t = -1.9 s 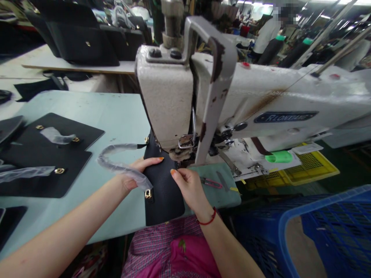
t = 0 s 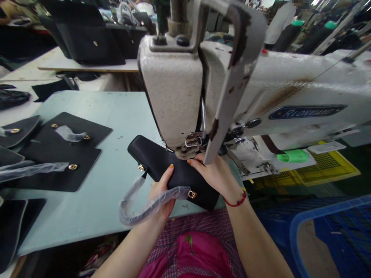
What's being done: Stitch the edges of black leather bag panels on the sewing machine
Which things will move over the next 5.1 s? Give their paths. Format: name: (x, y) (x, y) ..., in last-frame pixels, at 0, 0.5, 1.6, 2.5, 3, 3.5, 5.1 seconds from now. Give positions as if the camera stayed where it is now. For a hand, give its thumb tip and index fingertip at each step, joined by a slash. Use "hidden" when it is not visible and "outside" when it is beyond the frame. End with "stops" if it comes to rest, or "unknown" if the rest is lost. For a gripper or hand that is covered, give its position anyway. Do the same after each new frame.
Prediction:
black leather bag panel with wrapped handle: (173, 173) (174, 173) (172, 170) (168, 163) (170, 164) (168, 168) (163, 163)
left hand: (174, 166)/(172, 159) (175, 167)/(173, 158) (172, 161)/(171, 153) (164, 139)/(166, 137) (160, 189)/(171, 179) (175, 182)/(174, 188) unknown
right hand: (191, 161)/(194, 165) (191, 160)/(194, 166) (189, 163)/(190, 172) (184, 171)/(184, 181) (187, 181)/(183, 188) (186, 186)/(183, 196) (185, 170)/(183, 182)

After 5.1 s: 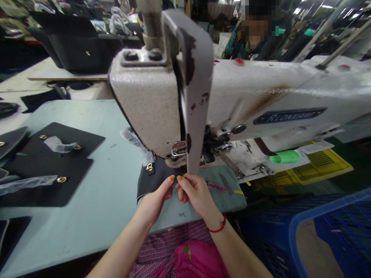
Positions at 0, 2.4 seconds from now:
black leather bag panel with wrapped handle: (155, 171) (144, 181)
right hand: (178, 177)/(176, 190) (170, 173)/(177, 189)

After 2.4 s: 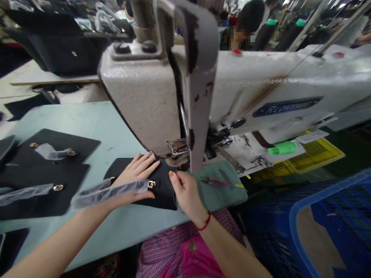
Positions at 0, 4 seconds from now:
right hand: (172, 172)/(179, 187) (181, 179)/(179, 191)

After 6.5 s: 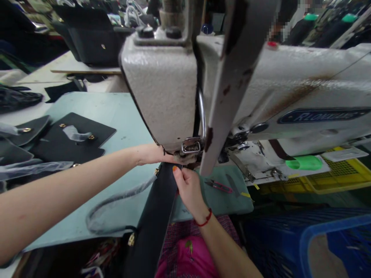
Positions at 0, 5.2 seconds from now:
black leather bag panel with wrapped handle: (152, 220) (153, 140)
black leather bag panel with wrapped handle: (78, 135) (133, 225)
right hand: (175, 168)/(181, 184) (155, 251)/(161, 267)

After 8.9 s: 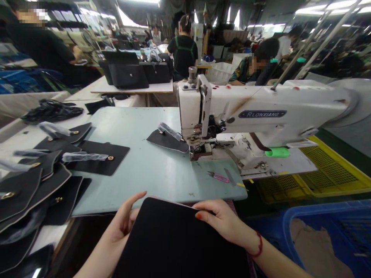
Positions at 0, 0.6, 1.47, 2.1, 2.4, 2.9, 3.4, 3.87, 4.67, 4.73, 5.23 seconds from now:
black leather bag panel with wrapped handle: (177, 243) (179, 248) (177, 245) (170, 240) (170, 228) (172, 225) (168, 222) (168, 225) (145, 191) (153, 193) (146, 193)
right hand: (195, 214)/(188, 216) (197, 222)/(187, 218) (184, 211)/(177, 215) (176, 206)/(169, 212) (180, 204)/(176, 211) (178, 203)/(169, 209) (171, 205)/(163, 209) (174, 205)/(164, 210) (194, 196)/(178, 192) (187, 200)/(173, 201) (168, 207)/(157, 212)

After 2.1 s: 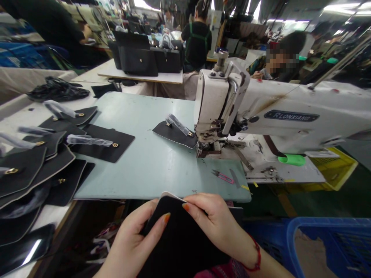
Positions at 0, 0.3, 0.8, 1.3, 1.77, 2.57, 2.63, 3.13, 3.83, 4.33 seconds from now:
black leather bag panel with wrapped handle: (177, 239) (177, 227) (180, 224) (177, 221) (176, 223) (155, 186) (160, 187) (151, 185) (168, 155) (185, 147)
left hand: (167, 216)/(170, 213) (163, 214)/(163, 224) (168, 213)/(168, 225) (173, 215)/(172, 227) (175, 213)/(175, 216) (149, 224)/(155, 212) (169, 219)/(178, 214) (159, 216)/(158, 201) (177, 166)/(178, 168) (191, 143)/(190, 144)
right hand: (185, 205)/(176, 209) (189, 203)/(183, 208) (188, 203)/(178, 207) (181, 204)/(172, 207) (184, 204)/(173, 208) (203, 195)/(185, 188) (194, 199)/(178, 197) (174, 204)/(162, 206) (187, 169)/(182, 182) (198, 151)/(191, 162)

